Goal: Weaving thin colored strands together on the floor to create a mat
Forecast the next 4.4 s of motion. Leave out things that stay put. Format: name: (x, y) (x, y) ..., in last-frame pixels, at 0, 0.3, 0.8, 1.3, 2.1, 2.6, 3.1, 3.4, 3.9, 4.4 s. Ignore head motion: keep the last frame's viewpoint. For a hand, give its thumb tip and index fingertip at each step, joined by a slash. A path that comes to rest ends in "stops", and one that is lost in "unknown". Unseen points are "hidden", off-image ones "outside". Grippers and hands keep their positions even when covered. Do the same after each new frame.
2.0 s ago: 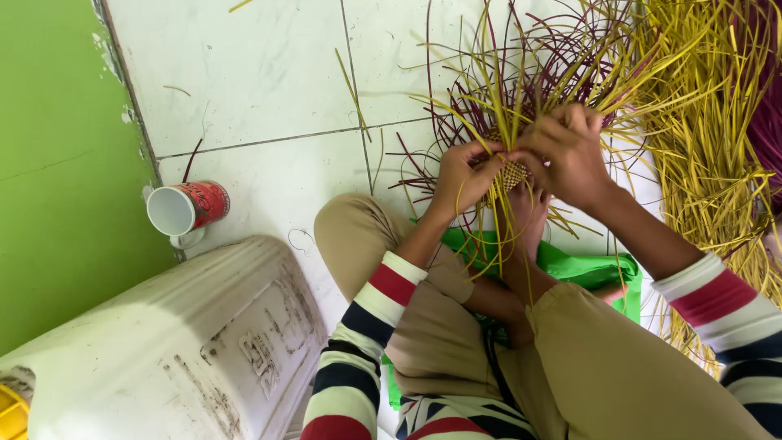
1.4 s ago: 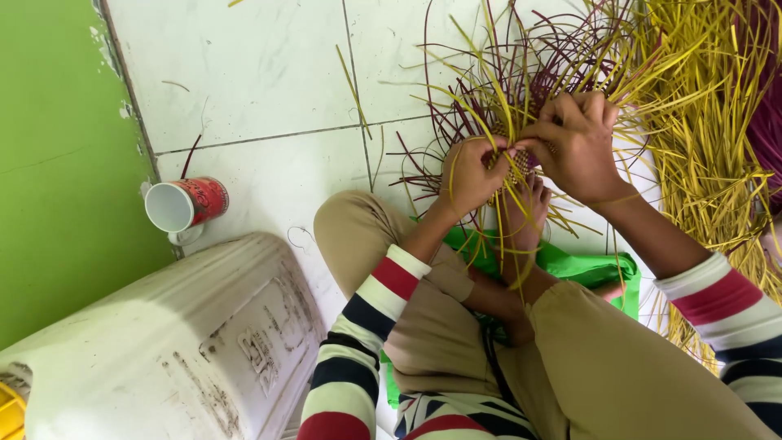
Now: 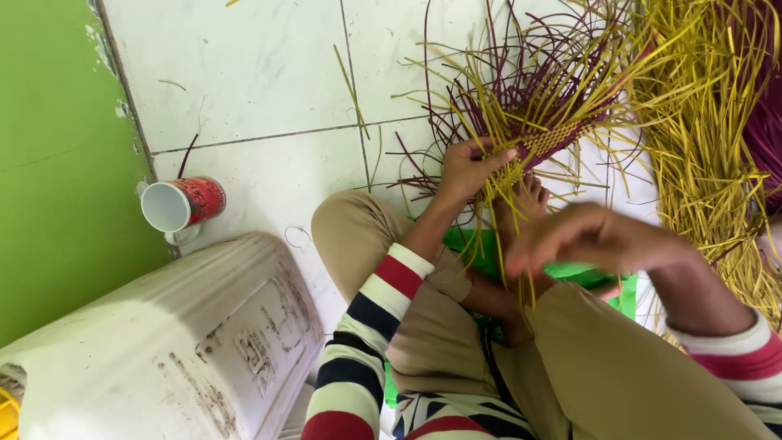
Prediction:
left hand: (514, 152)/(507, 146) (516, 155)/(501, 144) (515, 149)/(511, 142) (515, 161)/(494, 150) (458, 162)/(462, 157) (455, 138)/(450, 144) (359, 118)/(366, 127) (484, 158)/(479, 159) (484, 173)/(485, 173) (469, 155)/(464, 157)
right hand: (549, 252)/(534, 269) (525, 148)/(519, 139) (526, 161)/(523, 155) (478, 187)/(465, 183) (508, 157)/(514, 156) (500, 161)/(493, 152) (480, 205)/(476, 205) (480, 206)/(476, 205) (477, 204)/(473, 204) (512, 167)/(511, 149)

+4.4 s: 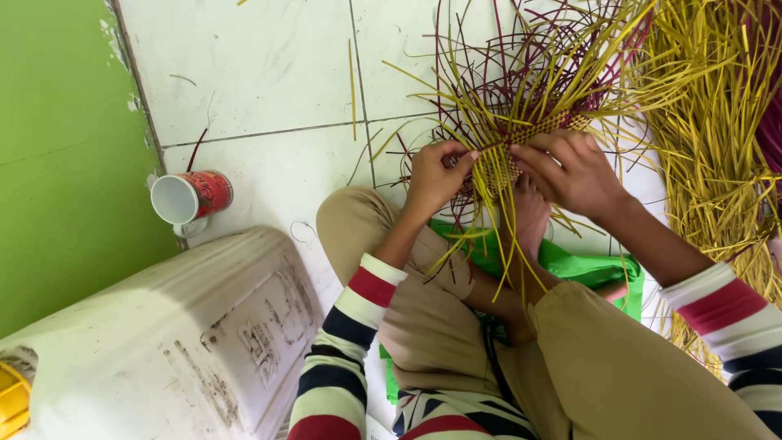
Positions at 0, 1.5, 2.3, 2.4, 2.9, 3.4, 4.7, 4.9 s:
left hand: (475, 153)/(471, 155) (502, 154)/(499, 151) (507, 149)/(507, 148) (506, 149)/(504, 149) (512, 150)/(506, 149) (518, 147)/(509, 143) (521, 144)/(512, 142) (523, 146)/(518, 142)
right hand: (519, 166)/(518, 147) (514, 153)/(516, 159) (520, 164)/(518, 165) (521, 158)/(517, 154) (515, 157)/(521, 150) (518, 138)/(526, 131) (532, 146)/(537, 137) (535, 143)/(539, 137)

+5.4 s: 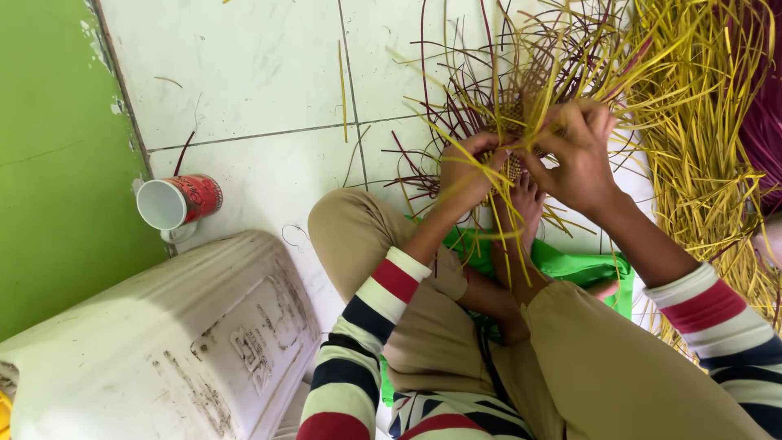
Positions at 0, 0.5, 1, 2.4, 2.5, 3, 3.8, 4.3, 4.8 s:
left hand: (509, 148)/(507, 142) (518, 156)/(515, 147) (519, 156)/(516, 139) (516, 150)/(508, 121) (512, 152)/(505, 124) (509, 149)/(506, 122) (510, 151)/(508, 132) (509, 151)/(506, 130) (517, 152)/(512, 142)
right hand: (526, 149)/(535, 149) (514, 188)/(485, 176) (535, 265)/(519, 264) (524, 144)/(525, 131) (526, 142)/(526, 135) (522, 146)/(523, 136) (523, 132)/(527, 128) (527, 144)/(521, 135) (522, 152)/(524, 139)

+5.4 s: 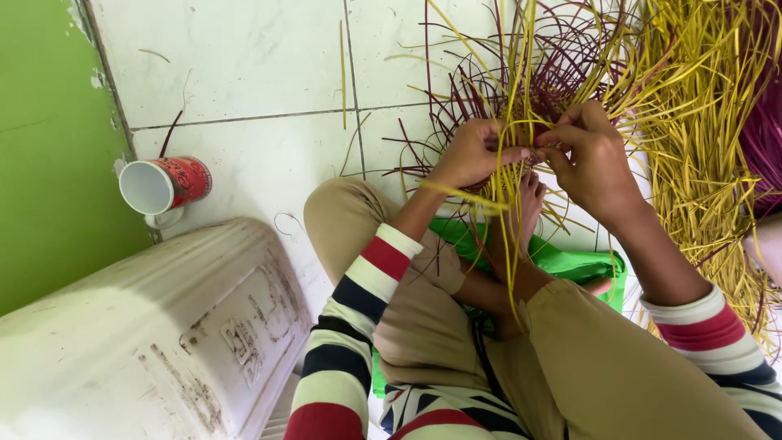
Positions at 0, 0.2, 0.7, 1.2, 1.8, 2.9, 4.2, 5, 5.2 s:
left hand: (528, 156)/(530, 142) (530, 148)/(531, 142) (522, 153)/(518, 157) (511, 152)/(503, 142) (489, 154)/(484, 150) (513, 153)/(508, 152) (516, 154)/(518, 141) (512, 152)/(519, 141) (520, 156)/(524, 146)
right hand: (545, 148)/(540, 138) (541, 147)/(542, 138) (505, 165)/(517, 160) (525, 161)/(511, 151) (508, 160)/(504, 147) (511, 142)/(527, 133) (539, 139)/(536, 136) (524, 148)/(528, 149) (522, 151)/(529, 149)

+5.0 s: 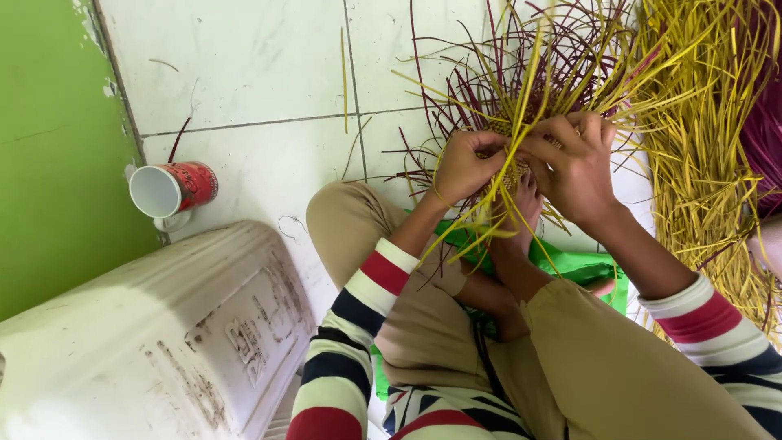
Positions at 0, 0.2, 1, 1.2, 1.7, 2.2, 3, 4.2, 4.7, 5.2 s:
left hand: (508, 152)/(514, 142) (516, 156)/(519, 146) (515, 149)/(522, 137) (518, 154)/(522, 145) (516, 153)/(515, 145) (515, 154)/(517, 149) (517, 144)/(522, 139) (529, 145)/(523, 140) (523, 144)/(518, 146) (531, 153)/(529, 145)
right hand: (518, 148)/(522, 149) (517, 151)/(523, 149) (544, 156)/(538, 164) (602, 153)/(604, 160) (539, 144)/(534, 141) (528, 154)/(525, 147) (536, 144)/(541, 136) (539, 141)/(541, 133) (522, 165)/(535, 151) (513, 172)/(521, 165)

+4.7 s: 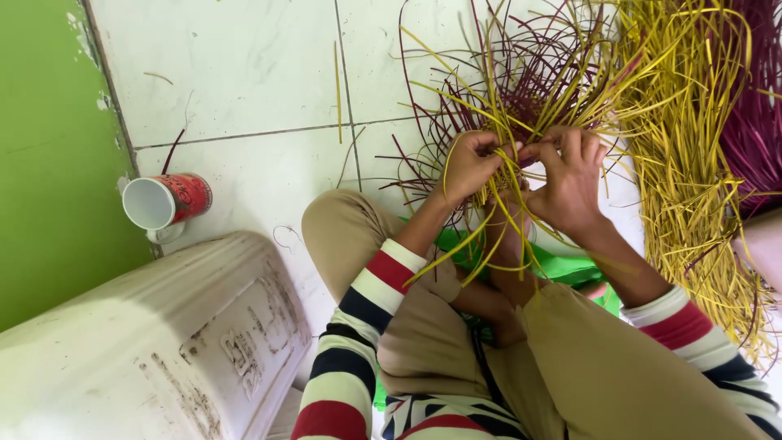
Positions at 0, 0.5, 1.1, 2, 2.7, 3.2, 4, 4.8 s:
yellow and maroon woven mat: (518, 132) (516, 132) (520, 132) (519, 145) (526, 144) (527, 145) (533, 144) (518, 142)
left hand: (513, 151)/(509, 153) (521, 160)/(519, 152) (528, 154)/(520, 156) outside (511, 134)/(517, 138) (511, 129)/(510, 131) (527, 133)/(526, 141) (484, 155)/(480, 150)
right hand: (513, 172)/(525, 158) (504, 178)/(511, 171) (549, 189)/(533, 193) (491, 196)/(510, 210) (486, 198)/(505, 209) (486, 198)/(507, 208) (487, 195)/(503, 204) (483, 192)/(500, 204)

